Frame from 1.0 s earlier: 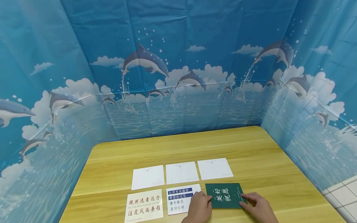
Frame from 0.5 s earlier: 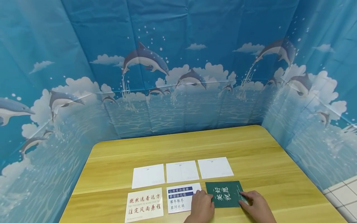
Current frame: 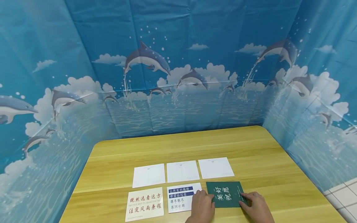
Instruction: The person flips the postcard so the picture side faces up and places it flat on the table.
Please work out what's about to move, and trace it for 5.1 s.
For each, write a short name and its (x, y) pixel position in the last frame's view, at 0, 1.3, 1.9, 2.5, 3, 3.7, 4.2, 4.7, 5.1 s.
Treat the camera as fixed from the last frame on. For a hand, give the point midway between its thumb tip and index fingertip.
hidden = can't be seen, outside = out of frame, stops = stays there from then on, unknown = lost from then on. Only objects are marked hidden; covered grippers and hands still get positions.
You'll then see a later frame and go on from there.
left hand: (220, 199) (219, 199) (216, 187) (204, 170) (206, 170) (205, 171) (207, 166) (208, 165) (209, 163)
right hand: (245, 199) (245, 199) (248, 189) (246, 168) (240, 166) (238, 167) (239, 168) (238, 162) (239, 160)

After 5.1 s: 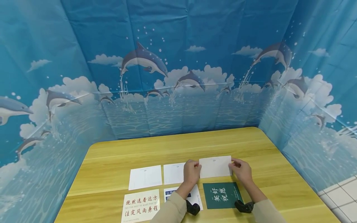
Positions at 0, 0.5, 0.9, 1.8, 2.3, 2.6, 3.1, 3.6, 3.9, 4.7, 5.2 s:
red postcard with white back: (215, 167) (217, 169) (218, 171) (220, 177) (220, 176) (219, 175) (218, 172) (216, 169) stops
left hand: (206, 164) (207, 166) (208, 171) (211, 177) (211, 177) (210, 176) stops
right hand: (236, 161) (238, 164) (240, 169) (242, 175) (241, 173) (241, 172) (238, 170) (235, 170) stops

